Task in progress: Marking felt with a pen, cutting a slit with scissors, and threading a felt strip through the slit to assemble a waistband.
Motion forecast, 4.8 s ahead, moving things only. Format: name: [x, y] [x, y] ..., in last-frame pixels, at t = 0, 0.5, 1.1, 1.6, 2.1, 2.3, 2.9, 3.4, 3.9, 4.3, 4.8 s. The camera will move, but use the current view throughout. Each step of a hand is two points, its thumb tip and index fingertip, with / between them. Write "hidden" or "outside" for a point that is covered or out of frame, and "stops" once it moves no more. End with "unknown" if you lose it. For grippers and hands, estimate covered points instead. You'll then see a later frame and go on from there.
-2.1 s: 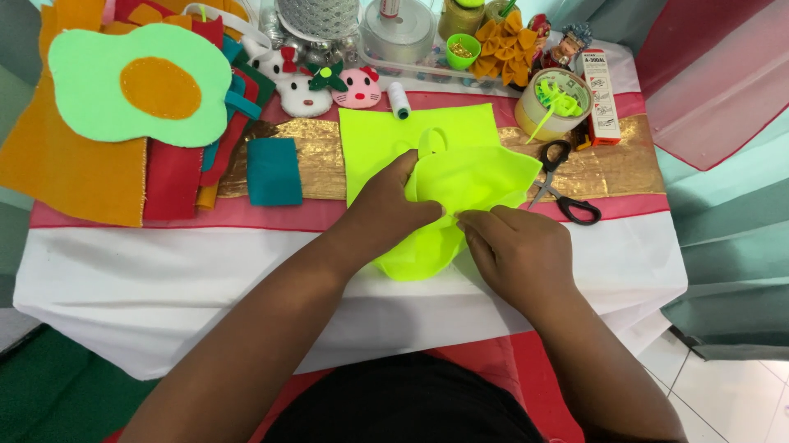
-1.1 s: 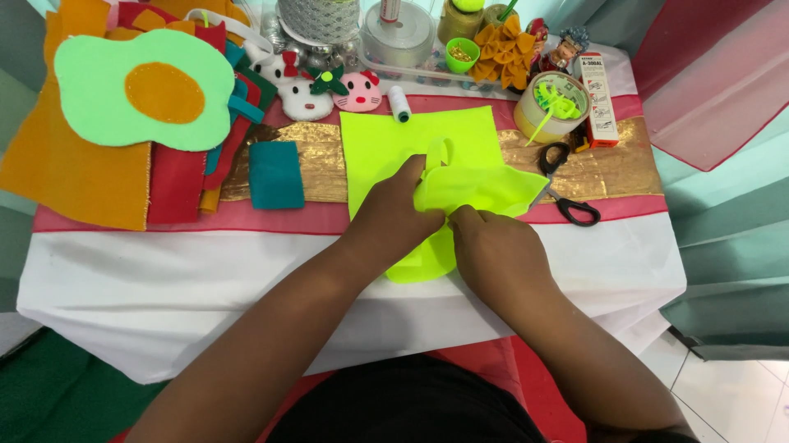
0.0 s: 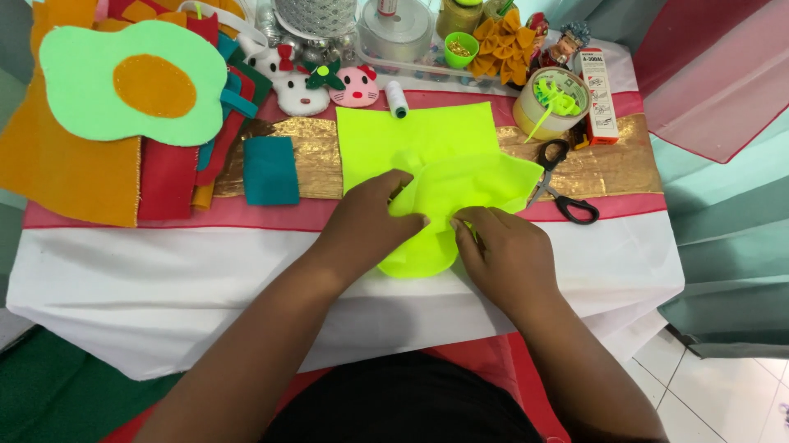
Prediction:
neon yellow felt sheet: [429, 180] [439, 204] stops
neon yellow felt strip loop: [407, 161] [477, 289] [469, 293] [468, 290] [465, 291] [466, 290] [469, 291] [465, 286] [462, 286] [463, 288] [469, 292]
left hand: [422, 219]/[412, 179] [429, 328]/[448, 293] [430, 263]/[439, 255] [435, 252]/[448, 234] [433, 248]/[448, 236] [431, 251]/[447, 240] [438, 258]/[451, 249] [438, 264]/[444, 243] [442, 258]/[446, 244] [440, 262]/[447, 246] [444, 284]/[455, 260]
right hand: [459, 224]/[461, 218] [580, 277]/[574, 264] [490, 276]/[473, 272] [488, 278]/[472, 279] [474, 331]/[482, 316] [493, 320]/[484, 321] [505, 322]/[483, 321] [475, 322]/[486, 322] [463, 332]/[480, 337] [465, 332]/[482, 341] [479, 328]/[493, 334]

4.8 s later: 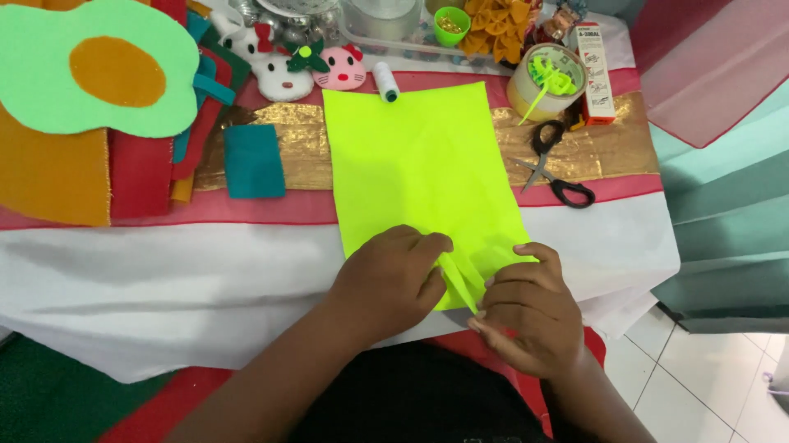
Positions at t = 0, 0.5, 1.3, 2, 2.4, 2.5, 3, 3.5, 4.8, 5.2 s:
neon yellow felt sheet: [423, 191] [423, 188] [420, 174] [443, 152] [440, 147] [439, 148] [434, 154] stops
neon yellow felt strip loop: [460, 281] [460, 281] [467, 262] [454, 130] [458, 139] [455, 144] [446, 139] [443, 138] [444, 146] [442, 147]
left hand: [435, 273]/[446, 248] [441, 296]/[453, 253] [446, 270]/[453, 253] [439, 180]/[422, 184] [441, 181]/[417, 187] [441, 184]/[418, 191] [435, 182]/[419, 188] [437, 195]/[427, 189] [434, 207]/[438, 170] [431, 208]/[443, 165]
right hand: [470, 318]/[485, 323] [462, 330]/[470, 328] [474, 264]/[469, 248] [469, 213]/[487, 207] [462, 195]/[477, 201] [458, 208]/[469, 209] [459, 217]/[458, 218] [464, 214]/[458, 210] [468, 226]/[462, 215] [473, 206]/[458, 202]

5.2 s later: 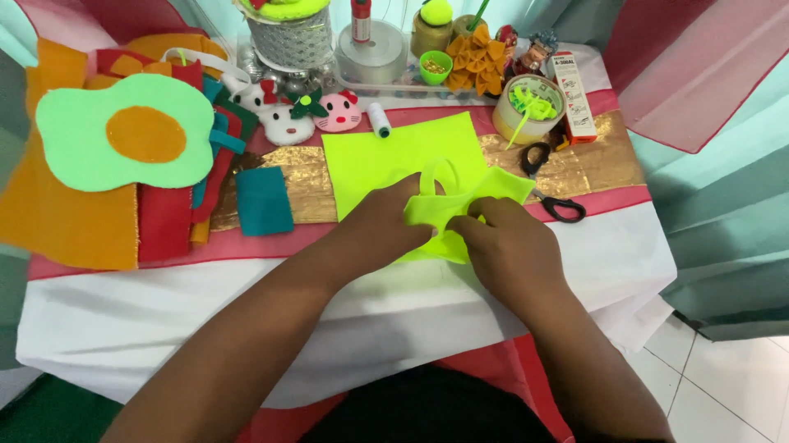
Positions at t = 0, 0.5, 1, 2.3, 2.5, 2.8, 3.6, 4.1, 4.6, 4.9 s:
left hand: [430, 232]/[439, 192] [428, 234]/[440, 191] [430, 234]/[441, 185] [433, 233]/[436, 190] [431, 229]/[435, 180] [432, 231]/[437, 175] [435, 228]/[433, 180] [442, 227]/[440, 174] [435, 230]/[440, 176] [443, 230]/[452, 173]
right hand: [470, 228]/[456, 225] [462, 222]/[456, 226] [462, 225]/[453, 224] [462, 232]/[449, 228] [463, 230]/[453, 224] [458, 233]/[452, 226] [461, 234]/[456, 227] [463, 236]/[460, 226] [458, 239]/[453, 236] [450, 235]/[446, 240]

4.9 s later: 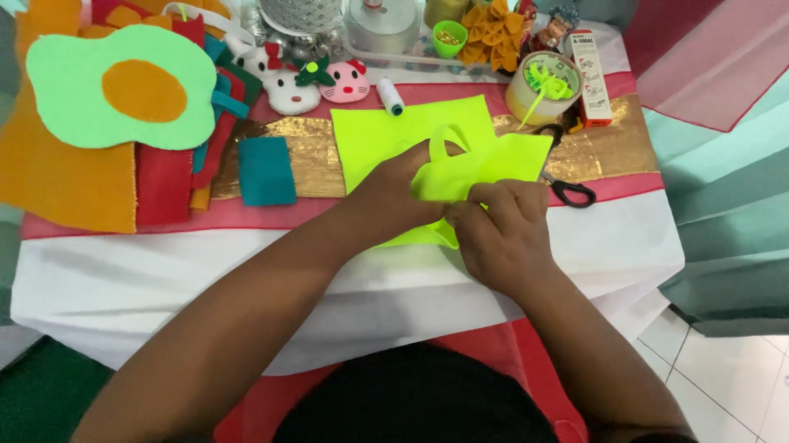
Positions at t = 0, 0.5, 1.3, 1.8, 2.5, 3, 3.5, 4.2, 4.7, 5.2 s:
neon yellow felt strip loop: [445, 138] [452, 154] [435, 124] [436, 127] [435, 126] [436, 131] [439, 133] [445, 139] stops
left hand: [450, 205]/[462, 148] [442, 214]/[455, 158] [433, 190]/[422, 136] [424, 193]/[430, 143] [430, 196]/[438, 143] [439, 203]/[450, 145] [437, 205]/[451, 149] [433, 212]/[437, 164] stops
right hand: [457, 211]/[453, 216] [430, 283]/[428, 279] [410, 421]/[398, 429] outside [482, 244]/[466, 239] [469, 217]/[466, 211] [466, 217]/[464, 214] [464, 210]/[463, 204] [465, 210]/[461, 208] [469, 206]/[457, 207]

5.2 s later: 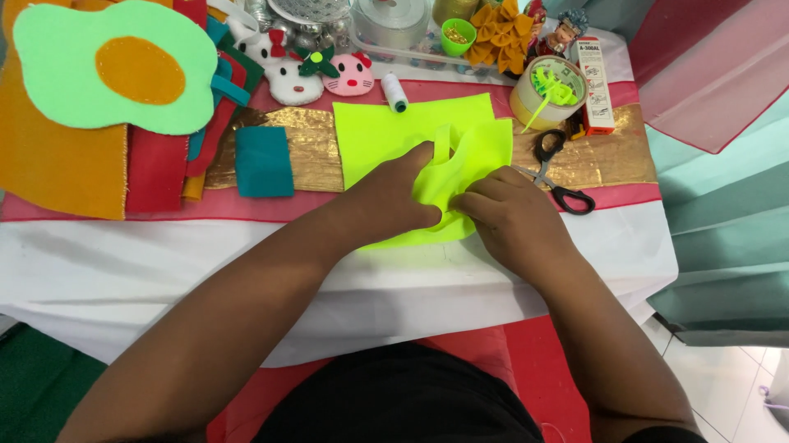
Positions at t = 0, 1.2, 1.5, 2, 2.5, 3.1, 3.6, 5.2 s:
neon yellow felt sheet: [434, 162] [435, 168] [433, 166] [432, 166] [432, 167] [431, 167] [430, 162] [453, 159]
left hand: [432, 217]/[436, 166] [437, 206]/[441, 154] [440, 211]/[441, 153] [442, 213]/[442, 159] [444, 206]/[443, 155] [445, 214]/[440, 155] [452, 214]/[445, 160] [439, 194]/[443, 155]
right hand: [469, 206]/[457, 207] [461, 210]/[456, 211] [461, 211]/[456, 209] [463, 214]/[459, 209] [454, 221]/[453, 213] [453, 222]/[452, 220] [458, 213]/[458, 215] [567, 395]/[562, 388]

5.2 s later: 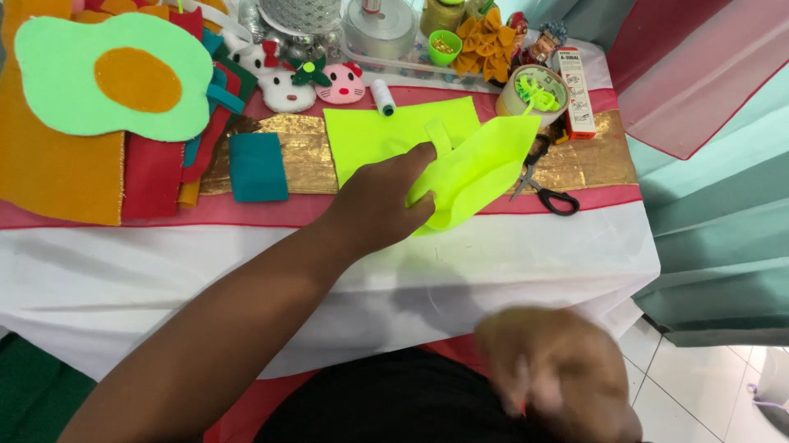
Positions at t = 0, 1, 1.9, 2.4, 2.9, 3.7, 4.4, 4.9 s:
neon yellow felt sheet: [441, 164] [443, 162] [436, 162] [433, 164] [437, 166] [436, 168] [435, 199] [436, 200]
neon yellow felt strip loop: [438, 137] [436, 131] [409, 124] [406, 127] [414, 136] [422, 137] [481, 280] [483, 280]
left hand: [429, 198]/[432, 159] [431, 192]/[431, 160] [423, 187]/[418, 138] [420, 189]/[414, 152] [427, 199]/[427, 151] [436, 200]/[432, 160] [469, 306]/[478, 296] [468, 305]/[478, 296]
right hand: [551, 382]/[548, 377] [424, 303]/[438, 310] [534, 227]/[513, 208] [520, 204]/[502, 198] [471, 212]/[471, 204] [472, 210]/[465, 209] [485, 301]/[493, 300] [495, 302]/[498, 306]

